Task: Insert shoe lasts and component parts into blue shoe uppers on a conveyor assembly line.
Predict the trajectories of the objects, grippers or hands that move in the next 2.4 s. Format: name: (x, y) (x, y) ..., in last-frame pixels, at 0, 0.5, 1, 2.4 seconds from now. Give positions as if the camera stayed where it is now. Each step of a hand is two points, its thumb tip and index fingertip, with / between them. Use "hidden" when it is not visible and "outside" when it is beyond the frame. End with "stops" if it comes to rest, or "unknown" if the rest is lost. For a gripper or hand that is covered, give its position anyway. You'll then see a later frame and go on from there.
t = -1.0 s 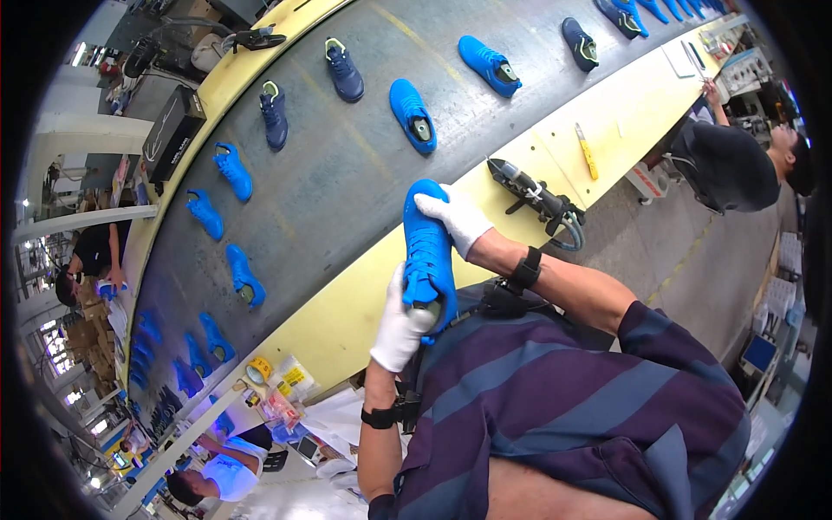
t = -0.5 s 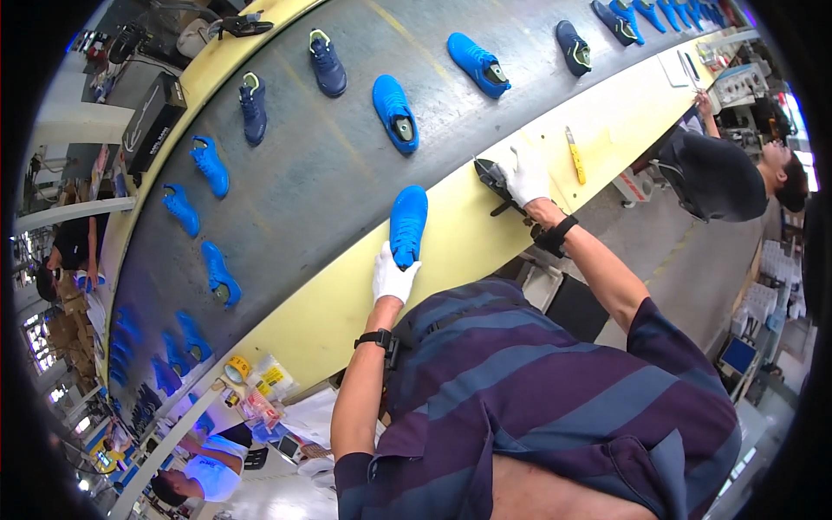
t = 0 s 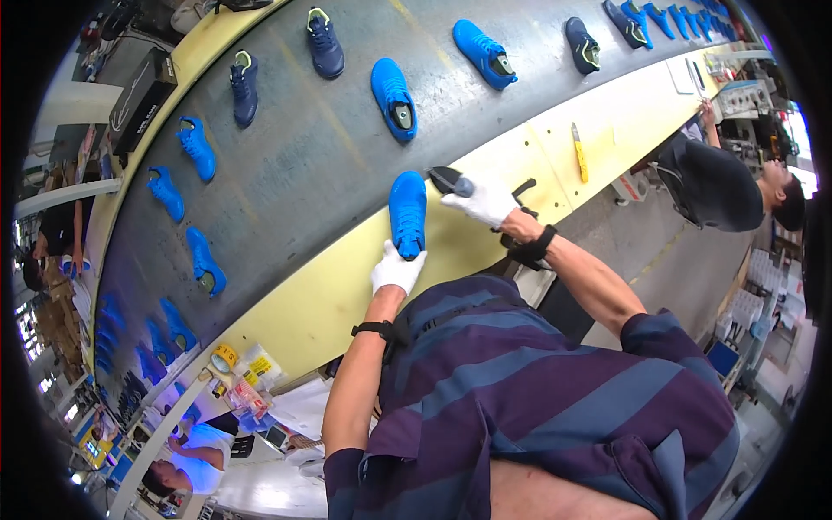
small black handheld iron: (459, 187) (416, 191) (430, 183) (430, 191)
right hand: (443, 200)/(461, 198) (406, 201)/(429, 203) (418, 196)/(433, 193) (419, 206)/(437, 204)

